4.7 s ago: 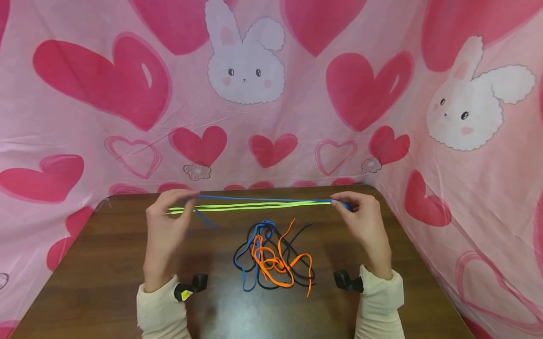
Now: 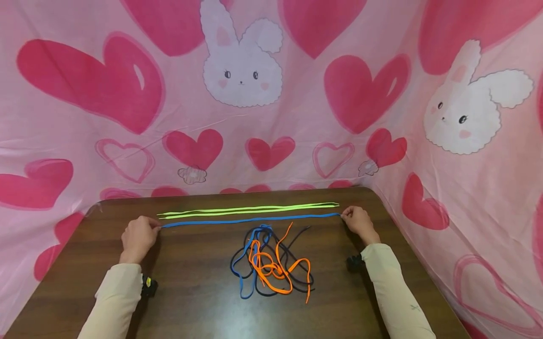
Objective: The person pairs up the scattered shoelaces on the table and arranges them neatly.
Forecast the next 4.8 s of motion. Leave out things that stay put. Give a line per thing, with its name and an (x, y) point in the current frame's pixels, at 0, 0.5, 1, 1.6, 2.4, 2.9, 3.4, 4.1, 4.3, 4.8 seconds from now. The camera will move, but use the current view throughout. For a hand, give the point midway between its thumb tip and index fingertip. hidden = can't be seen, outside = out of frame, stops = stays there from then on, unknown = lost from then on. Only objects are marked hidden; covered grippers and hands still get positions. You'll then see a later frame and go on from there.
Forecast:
blue shoelace: (249, 255) (249, 255) (249, 255) (246, 261) (251, 256) (259, 234) (263, 229) (266, 218) (267, 217) (264, 212)
left hand: (155, 229) (188, 229) (239, 258) (238, 263) (247, 261) (245, 244) (240, 245) (217, 234) (213, 232) (196, 224)
right hand: (344, 218) (319, 210) (248, 246) (250, 262) (254, 262) (273, 239) (298, 220) (321, 208) (325, 207) (337, 203)

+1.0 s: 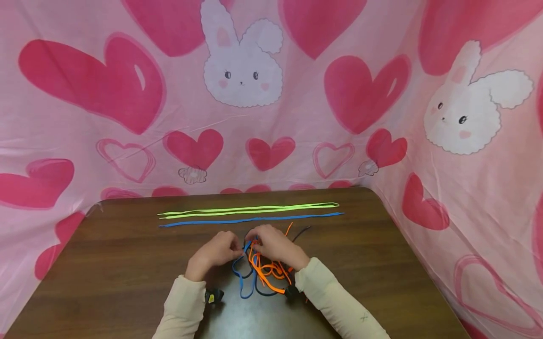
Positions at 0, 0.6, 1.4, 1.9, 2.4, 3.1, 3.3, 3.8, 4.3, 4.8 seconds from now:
blue shoelace: (248, 254) (246, 261) (251, 256) (259, 234) (263, 229) (266, 218) (267, 217) (264, 211) (259, 206) (258, 203)
left hand: (239, 258) (238, 263) (247, 261) (246, 244) (240, 245) (217, 234) (213, 232) (196, 224) (183, 216) (167, 214)
right hand: (248, 245) (250, 262) (254, 261) (273, 238) (297, 220) (321, 208) (325, 207) (337, 203) (341, 201) (351, 198)

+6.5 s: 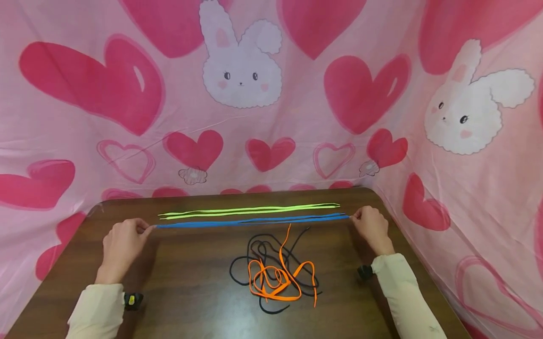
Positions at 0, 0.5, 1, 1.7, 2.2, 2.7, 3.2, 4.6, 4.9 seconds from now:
orange shoelace: (274, 280) (274, 280) (274, 280) (274, 280) (274, 280) (274, 280) (274, 279) (261, 284) (263, 273)
left hand: (147, 231) (151, 231) (153, 233) (153, 233) (156, 233) (161, 227) (225, 237) (267, 297) (263, 289)
right hand: (354, 220) (349, 220) (348, 219) (338, 219) (346, 220) (337, 215) (285, 245) (264, 289) (271, 273)

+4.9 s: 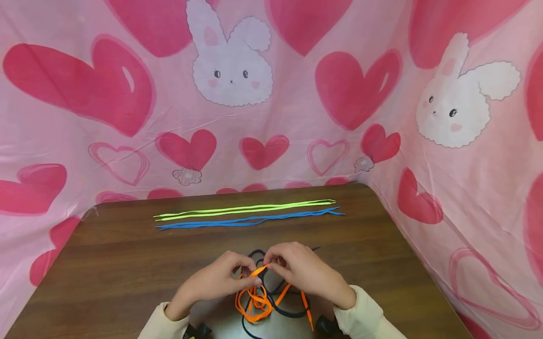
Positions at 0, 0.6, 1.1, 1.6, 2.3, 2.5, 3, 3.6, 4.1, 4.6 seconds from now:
orange shoelace: (258, 271) (252, 239) (252, 231) (253, 226) (252, 227) (252, 228) (251, 233) (249, 235) stops
left hand: (258, 287) (220, 261) (192, 258) (176, 253) (153, 248) (148, 249) (137, 249) (131, 251) (132, 253) (136, 249)
right hand: (266, 271) (301, 235) (328, 217) (340, 209) (355, 210) (359, 212) (367, 216) (367, 224) (362, 226) (351, 225)

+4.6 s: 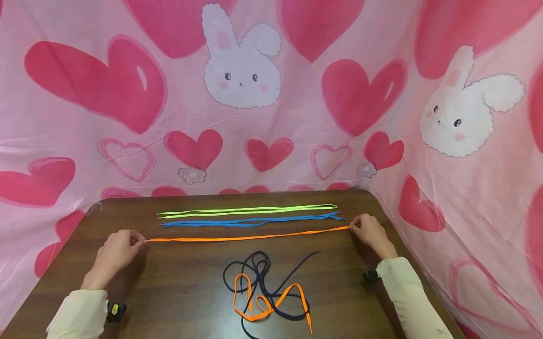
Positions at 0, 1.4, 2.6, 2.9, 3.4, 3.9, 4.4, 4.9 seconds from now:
orange shoelace: (268, 305) (268, 305) (264, 309) (260, 315) (253, 309) (253, 309) (249, 303) (244, 282)
tangled black shoelaces: (263, 288) (263, 288) (263, 288) (256, 275) (254, 275) (254, 275) (254, 272) (253, 285)
left hand: (139, 246) (148, 242) (241, 288) (244, 286) (240, 296) (241, 294) (241, 286) (244, 284)
right hand: (352, 230) (351, 227) (253, 294) (247, 308) (255, 310) (249, 313) (250, 307) (245, 275)

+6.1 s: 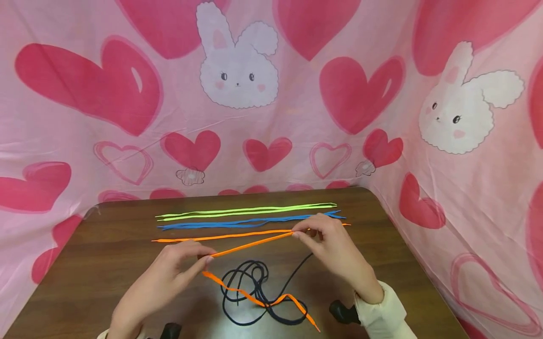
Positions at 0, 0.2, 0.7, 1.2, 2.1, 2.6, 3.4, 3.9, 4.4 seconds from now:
orange shoelace: (247, 247) (248, 248) (247, 259) (256, 265) (256, 247) (253, 239) stops
left hand: (214, 263) (211, 267) (203, 283) (192, 292) (147, 265) (140, 250) (130, 248) (128, 253) (135, 256)
right hand: (292, 239) (301, 238) (326, 235) (348, 241) (364, 235) (363, 230) (362, 229) stops

